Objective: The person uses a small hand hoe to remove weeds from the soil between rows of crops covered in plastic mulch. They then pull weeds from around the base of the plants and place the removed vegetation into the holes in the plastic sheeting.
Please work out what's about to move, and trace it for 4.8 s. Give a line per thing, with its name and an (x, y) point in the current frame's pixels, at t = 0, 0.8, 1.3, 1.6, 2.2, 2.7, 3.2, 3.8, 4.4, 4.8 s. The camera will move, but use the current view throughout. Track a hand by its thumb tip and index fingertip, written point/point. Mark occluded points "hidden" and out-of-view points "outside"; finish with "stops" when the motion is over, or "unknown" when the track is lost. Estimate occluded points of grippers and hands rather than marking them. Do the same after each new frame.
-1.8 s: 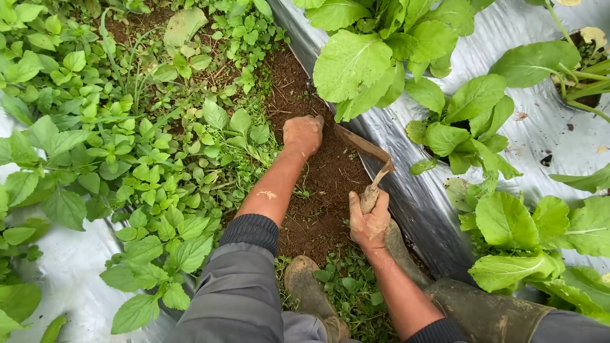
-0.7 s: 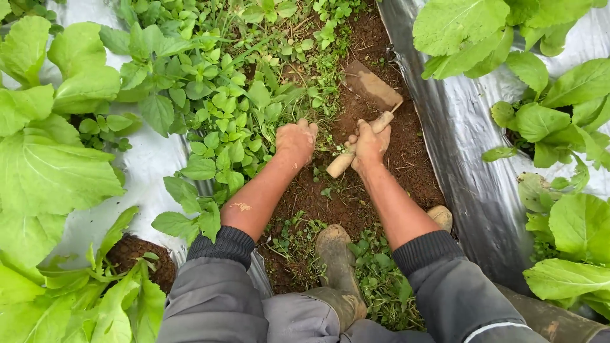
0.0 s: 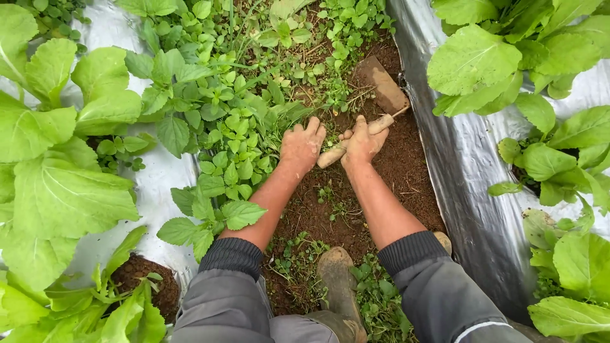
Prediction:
small hand hoe with wooden handle: (383, 119) (377, 112) (371, 167) (373, 144) (381, 185) (390, 163) (400, 184) (411, 234) (417, 186) (409, 183)
weed clump with oval leaves: (283, 110) (282, 115) (288, 121) (281, 133) (286, 150) (288, 156) (295, 180) (318, 199) (370, 222) (361, 228)
left hand: (313, 148)/(317, 132) (305, 147)/(320, 129) (326, 149)/(326, 146) (309, 174)/(301, 179) (305, 204)/(302, 202) (307, 218)/(301, 211) (322, 242)/(314, 236) (353, 280)/(368, 259) (381, 305)/(383, 271) (391, 282)/(387, 248)
right hand: (361, 115)/(372, 119) (360, 114)/(368, 115) (354, 173)/(362, 175) (355, 152)/(364, 152) (364, 196)/(370, 193) (372, 168)/(382, 168) (383, 197)/(391, 193) (402, 262)/(411, 254) (400, 204)/(411, 201) (392, 202)/(401, 196)

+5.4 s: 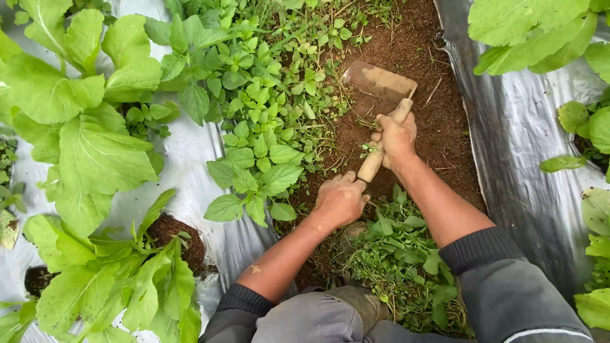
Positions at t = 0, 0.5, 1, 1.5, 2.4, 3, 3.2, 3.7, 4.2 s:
small hand hoe with wooden handle: (400, 107) (410, 105) (398, 117) (393, 110) (384, 165) (406, 133) (370, 183) (376, 159) (378, 132)
tall weed with serrated leaves: (250, 191) (250, 191) (250, 191) (250, 191) (207, 168) (208, 171) (204, 174) (210, 173) (208, 167)
left hand: (366, 198)/(363, 188) (302, 164)/(307, 150) (279, 156)/(276, 155) (283, 152)/(279, 153) (282, 151)/(280, 146) (278, 140)/(282, 132) (276, 134)/(276, 128) (278, 156)/(280, 140) (274, 149)/(276, 148)
right hand: (381, 116)/(390, 115) (392, 116)/(401, 115) (382, 132)/(389, 126) (377, 120)/(387, 116) (378, 185)/(383, 176) (388, 147)/(399, 142) (371, 203)/(368, 189) (368, 178)/(373, 170) (362, 146)/(370, 141)

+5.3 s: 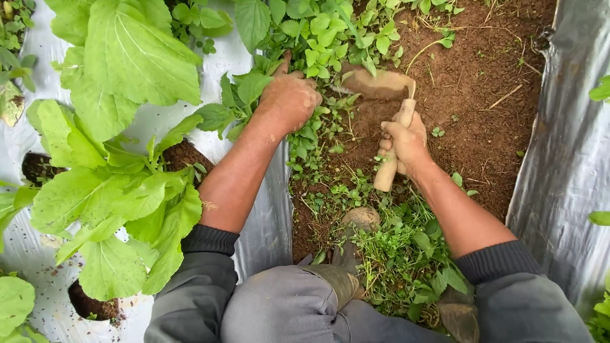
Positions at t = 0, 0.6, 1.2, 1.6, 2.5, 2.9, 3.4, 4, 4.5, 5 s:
small hand hoe with wooden handle: (404, 107) (393, 129) (431, 83) (383, 126) (387, 130) (391, 129) (388, 113) (382, 121) (397, 104) (408, 91)
pile of pulled weeds: (405, 255) (405, 255) (405, 255) (405, 255) (412, 256) (405, 251) (407, 249) (397, 260) (420, 252) (423, 242)
tall weed with serrated leaves: (234, 105) (247, 127) (252, 128) (265, 195) hidden hidden hidden hidden hidden hidden
left hand: (312, 105)/(310, 114) (304, 133)/(300, 125) (289, 96)/(280, 97) (316, 174)/(312, 174) (380, 212)/(374, 201) (375, 203)/(350, 192) (377, 224)/(371, 207) (327, 218)/(300, 242) (400, 222)/(400, 211) (429, 188)/(371, 152)
right hand: (381, 124)/(395, 120) (383, 149)/(389, 137) (418, 98)/(427, 93) (376, 150)/(380, 138) (393, 154)/(388, 140) (397, 153)/(393, 140) (383, 140)/(386, 126) (380, 149)/(380, 133) (392, 133)/(395, 117) (397, 123)/(405, 107)

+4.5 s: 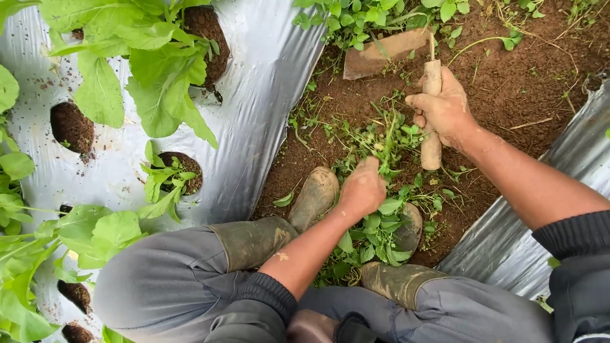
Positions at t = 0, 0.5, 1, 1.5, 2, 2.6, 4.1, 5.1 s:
small hand hoe with wooden handle: (429, 70) (446, 60) (432, 68) (415, 75) (425, 77) (419, 74) (428, 71) (425, 72)
left hand: (374, 186)/(378, 178) (414, 163)/(381, 109) (391, 187)/(373, 160) (307, 84)/(314, 101) (307, 92)/(318, 85) (304, 135)/(320, 138) (346, 120)/(344, 120) (305, 70)/(316, 65)
right hand: (409, 97)/(420, 83) (419, 90)/(435, 77) (412, 98)/(423, 83) (395, 103)/(405, 87) (404, 104)/(414, 90) (398, 103)/(408, 88) (406, 97)/(418, 83) (404, 99)/(416, 85)

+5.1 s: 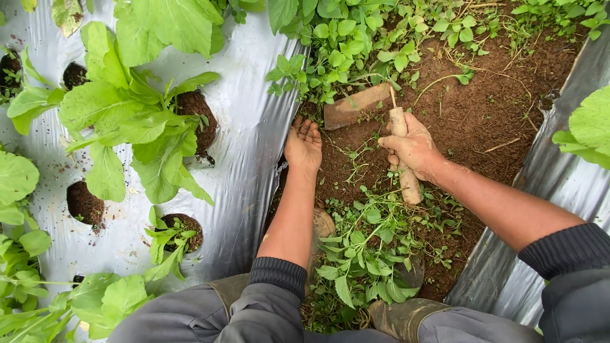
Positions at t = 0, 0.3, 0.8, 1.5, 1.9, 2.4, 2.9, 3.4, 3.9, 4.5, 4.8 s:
small hand hoe with wooden handle: (394, 116) (396, 115) (397, 114) (408, 112) (427, 107) (428, 114) (430, 120) (551, 63) (495, 80) (452, 93) (416, 97)
left hand: (291, 125)/(301, 120) (302, 119)/(316, 121) (308, 125)/(323, 128) (345, 142)/(347, 154) (343, 133)/(320, 109) (353, 202)/(363, 185) (354, 151)/(366, 146) (392, 133)/(421, 136) (386, 70)/(388, 60) (378, 77)/(371, 81) (363, 64)/(385, 50)
right hand: (380, 141)/(388, 128) (381, 140)/(389, 127) (382, 139)/(390, 126) (390, 135)/(400, 124) (407, 120)/(418, 116) (409, 123)/(419, 122) (401, 149)/(410, 149) (497, 92)/(502, 103) (454, 92)/(454, 101) (415, 109)/(419, 115) (383, 120)/(389, 124)

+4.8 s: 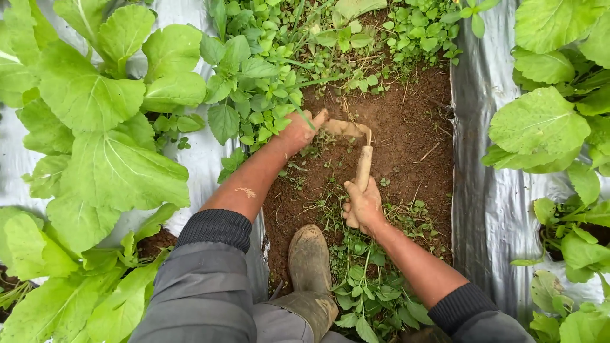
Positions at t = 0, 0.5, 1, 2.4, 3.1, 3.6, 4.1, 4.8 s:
small hand hoe with wooden handle: (364, 155) (363, 156) (380, 147) (366, 141) (345, 119) (329, 136) (333, 148) (341, 156)
left hand: (296, 131)/(310, 114) (304, 143)/(300, 146) (288, 151)/(284, 157) (281, 149)/(278, 148) (270, 130)/(266, 136) (274, 134)/(272, 149) (282, 199)/(280, 168) (269, 160)/(266, 164)
right hand: (347, 183)/(352, 183) (348, 185)/(353, 185) (368, 178)/(372, 177) (350, 168)/(352, 167) (318, 142)/(324, 143) (311, 166)/(316, 165) (318, 181)/(324, 179) (331, 190)/(334, 185)

